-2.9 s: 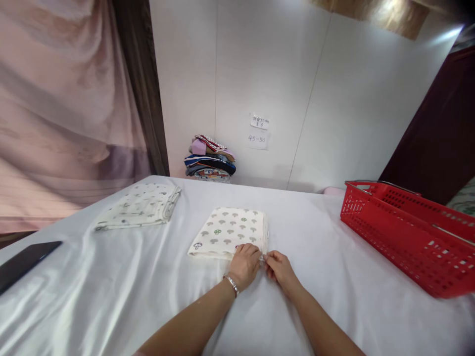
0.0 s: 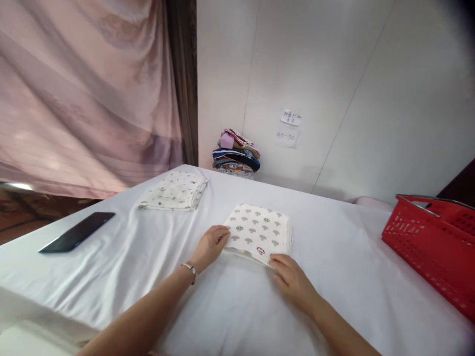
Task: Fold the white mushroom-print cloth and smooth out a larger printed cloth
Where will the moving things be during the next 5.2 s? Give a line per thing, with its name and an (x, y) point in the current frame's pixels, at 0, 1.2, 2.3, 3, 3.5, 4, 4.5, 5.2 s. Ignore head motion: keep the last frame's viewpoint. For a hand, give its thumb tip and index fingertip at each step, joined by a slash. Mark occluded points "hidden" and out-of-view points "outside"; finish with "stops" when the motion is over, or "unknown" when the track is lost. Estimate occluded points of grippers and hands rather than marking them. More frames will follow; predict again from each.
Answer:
white mushroom-print cloth: (258, 231) (250, 243) (244, 244) (249, 246) (249, 247) (249, 244) stops
left hand: (228, 235)/(231, 236) (246, 226)/(240, 214) (231, 214)/(229, 210) (237, 210)/(231, 217) (236, 209)/(229, 217) (242, 213)/(239, 208) (247, 227)/(245, 214) (247, 227)/(245, 214)
right hand: (279, 273)/(267, 264) (260, 228)/(265, 217) (260, 234)/(262, 222) (261, 231)/(264, 221) (261, 231)/(262, 221) (261, 230)/(262, 220) (271, 220)/(269, 213) (281, 220)/(279, 219)

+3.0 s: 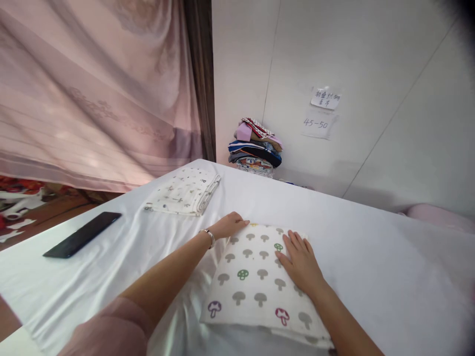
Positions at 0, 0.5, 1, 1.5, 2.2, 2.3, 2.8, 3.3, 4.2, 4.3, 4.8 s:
left hand: (248, 222)/(242, 229) (247, 219)/(239, 227) (255, 227)/(251, 218) (261, 247)/(259, 227) stops
right hand: (279, 254)/(283, 237) (278, 254)/(280, 238) (278, 253)/(280, 237) (293, 241)/(291, 229) (307, 240)/(305, 238) (311, 241)/(306, 238) (308, 242)/(307, 246) (301, 244)/(305, 249) (298, 245)/(304, 253) (298, 245)/(303, 251) (299, 246)/(300, 250)

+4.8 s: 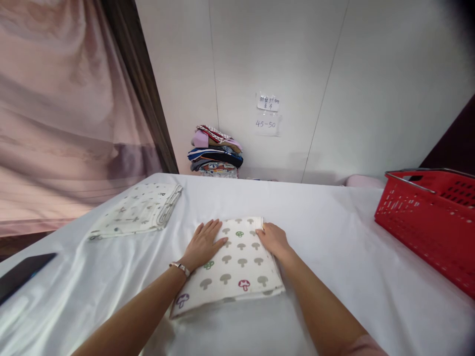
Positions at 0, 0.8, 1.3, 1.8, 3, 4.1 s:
left hand: (225, 240)/(223, 223) (228, 226)/(227, 221) (263, 226)/(258, 227) (260, 225)/(259, 228) (261, 223)/(263, 225) (254, 223)/(257, 220)

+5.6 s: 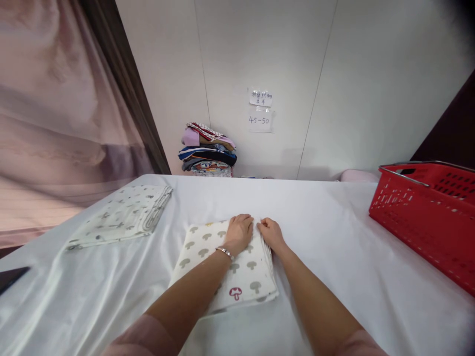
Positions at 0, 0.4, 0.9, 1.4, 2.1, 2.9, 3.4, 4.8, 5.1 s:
right hand: (259, 224)/(259, 227) (256, 223)/(259, 224) (257, 223)/(258, 225) (258, 222)/(258, 224) (258, 222)/(259, 221) (260, 219)/(260, 219) (261, 220)/(259, 219) (259, 222)/(257, 210) (258, 222)/(258, 209)

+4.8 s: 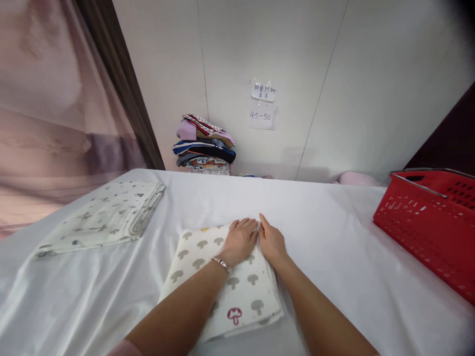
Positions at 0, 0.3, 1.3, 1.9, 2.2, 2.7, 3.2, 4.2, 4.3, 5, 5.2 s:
left hand: (254, 232)/(260, 225) (254, 232)/(260, 226) (256, 233)/(260, 224) (256, 237)/(255, 235) (256, 238)/(255, 236) (256, 237)/(256, 234) (256, 233)/(261, 224) stops
right hand: (261, 228)/(259, 214) (260, 228)/(260, 213) (267, 229)/(263, 213) (263, 230)/(262, 219) (262, 230)/(262, 220) (263, 230)/(262, 220) (265, 229)/(261, 216) (268, 232)/(264, 218) (268, 234)/(265, 219) (265, 238)/(263, 218) (266, 238)/(265, 218)

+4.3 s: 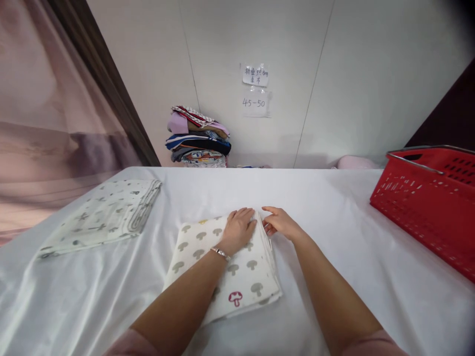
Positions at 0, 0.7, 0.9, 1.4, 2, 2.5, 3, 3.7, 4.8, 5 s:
left hand: (254, 220)/(257, 211) (254, 220)/(258, 212) (253, 220)/(256, 212) (254, 226)/(264, 224) (253, 224)/(259, 226) (253, 224)/(256, 226) (256, 226)/(252, 231) (254, 227)/(255, 232) (255, 228)/(255, 233) (248, 223)/(251, 220)

